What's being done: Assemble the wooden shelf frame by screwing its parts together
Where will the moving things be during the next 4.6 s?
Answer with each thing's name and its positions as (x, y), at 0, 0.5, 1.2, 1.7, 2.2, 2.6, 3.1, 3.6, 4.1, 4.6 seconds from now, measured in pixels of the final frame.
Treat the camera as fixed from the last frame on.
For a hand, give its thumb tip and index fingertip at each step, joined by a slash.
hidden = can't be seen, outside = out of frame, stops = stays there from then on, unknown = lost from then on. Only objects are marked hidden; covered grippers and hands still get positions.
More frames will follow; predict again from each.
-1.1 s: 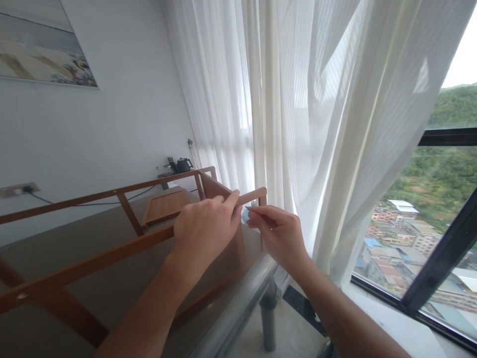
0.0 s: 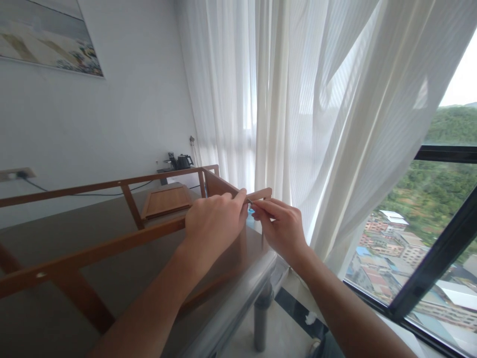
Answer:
left hand: (244, 204)/(242, 194) (242, 203)/(241, 197) (241, 204)/(239, 203) stops

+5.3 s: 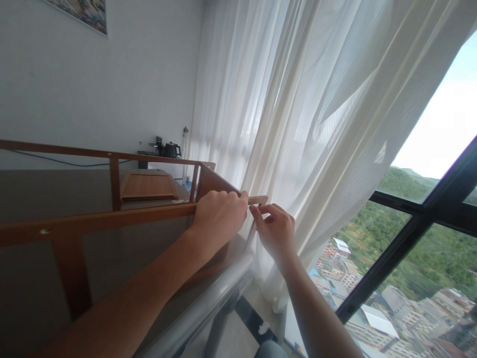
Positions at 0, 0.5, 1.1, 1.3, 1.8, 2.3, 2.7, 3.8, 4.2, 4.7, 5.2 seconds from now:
wooden shelf frame: (156, 214) (162, 212) (162, 212) (160, 212) (158, 208) (159, 205) (143, 202) (152, 183) (155, 181) (151, 182) (151, 182)
small metal hex key: (255, 206) (252, 204) (252, 204) (259, 205) (260, 232) (254, 246) (247, 254) (234, 269) (231, 267) stops
left hand: (244, 204)/(239, 204) (244, 205)/(241, 203) (245, 206)/(240, 205) (244, 206)/(240, 204) (242, 202)/(237, 202) (224, 259)/(219, 266) (220, 260)/(215, 262) (219, 262)/(212, 272) stops
right hand: (253, 207)/(253, 214) (252, 206)/(248, 208) (257, 207)/(250, 207) (263, 209)/(257, 211) (262, 234)/(259, 242) (255, 249)/(251, 259) (249, 258)/(244, 260) (238, 274)/(232, 274) (235, 271)/(228, 270) stops

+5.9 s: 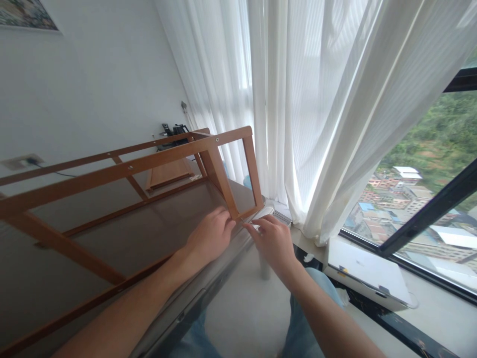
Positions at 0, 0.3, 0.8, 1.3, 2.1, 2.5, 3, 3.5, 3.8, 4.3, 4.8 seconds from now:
wooden shelf frame: (134, 166) (134, 166) (134, 168) (134, 168) (134, 169) (135, 171) (135, 172) (136, 172) (134, 172) (131, 193) (131, 193)
small metal hex key: (244, 222) (245, 223) (246, 223) (246, 225) (246, 224) (245, 224) (245, 224) (246, 224) (249, 226) (252, 228) (262, 218)
right hand: (245, 224)/(249, 226) (245, 225)/(249, 228) (245, 224)/(248, 232) (245, 225)/(247, 233) (245, 225)/(248, 235) (245, 226)/(247, 235) (245, 225)/(247, 234) (246, 226)/(244, 229) (251, 229)/(247, 233) (256, 231)/(251, 236) (266, 222)/(260, 225)

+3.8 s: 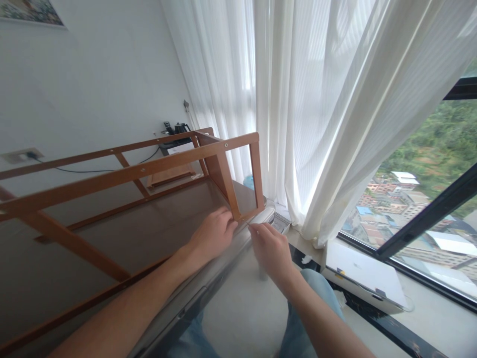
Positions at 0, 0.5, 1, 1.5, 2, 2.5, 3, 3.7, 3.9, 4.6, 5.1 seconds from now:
wooden shelf frame: (143, 170) (139, 190) (139, 190) (134, 196) (131, 197) stops
small metal hex key: (250, 226) (253, 228) (264, 218) (264, 176) (240, 163) (238, 161) (242, 163) stops
left hand: (234, 220)/(232, 228) (236, 225)/(234, 233) (241, 218)/(235, 227) (228, 164)/(229, 162) (221, 166)/(228, 165) stops
right hand: (252, 229)/(248, 232) (257, 231)/(253, 236) (269, 222)/(263, 225) (268, 182)/(261, 183) (248, 164)/(239, 166) (247, 163)/(236, 165) (243, 164)/(247, 171) (242, 162)/(250, 175) (242, 162)/(250, 177) stops

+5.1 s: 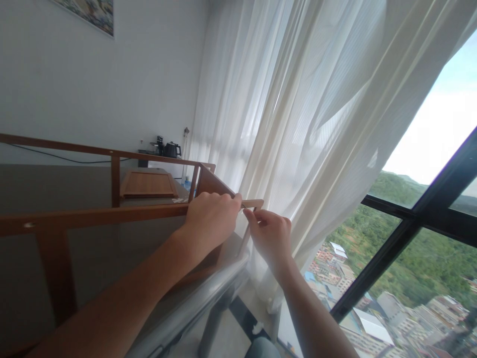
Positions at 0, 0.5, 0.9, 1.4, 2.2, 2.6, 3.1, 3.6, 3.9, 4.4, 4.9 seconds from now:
wooden shelf frame: (145, 212) (146, 212) (145, 212) (146, 211) (137, 209) (155, 192) (163, 167) stops
small metal hex key: (247, 209) (247, 209) (247, 209) (247, 210) (238, 269) (235, 272) (231, 266) (229, 260) (228, 260) (230, 260) (231, 263)
left hand: (229, 207)/(233, 207) (229, 206)/(232, 207) (228, 207)/(233, 206) (228, 206)/(234, 203) (205, 270)/(200, 265) (206, 268)/(198, 277) (209, 261)/(201, 271) (208, 262)/(198, 273) (209, 262)/(202, 274) stops
right hand: (248, 208)/(247, 223) (248, 208)/(250, 227) (248, 208)/(249, 227) (253, 215)/(245, 218) (241, 272)/(235, 275) (239, 277)/(232, 277) (235, 271)/(227, 270) (235, 267)/(226, 267) (237, 267)/(224, 266) (234, 266)/(226, 266) (233, 266)/(232, 266)

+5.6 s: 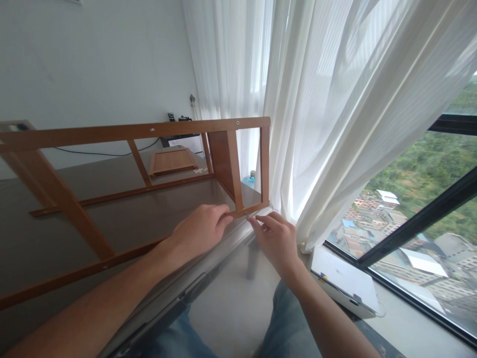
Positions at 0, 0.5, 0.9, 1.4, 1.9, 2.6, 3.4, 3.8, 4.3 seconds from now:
wooden shelf frame: (152, 130) (152, 131) (154, 138) (157, 180) (157, 180) (152, 179) stops
small metal hex key: (250, 218) (249, 218) (249, 217) hidden hidden (254, 161) stops
left hand: (230, 216)/(228, 224) (230, 216)/(225, 225) (229, 218)/(225, 227) (233, 225)/(232, 232) (245, 196)/(248, 197) (234, 161)/(234, 164) stops
right hand: (250, 218)/(252, 221) (251, 218)/(253, 221) (256, 221)/(250, 223) (272, 234)/(262, 231) (284, 211)/(275, 210) (263, 165)/(255, 167) (268, 163)/(251, 162) (268, 161)/(250, 162) (263, 160)/(254, 156)

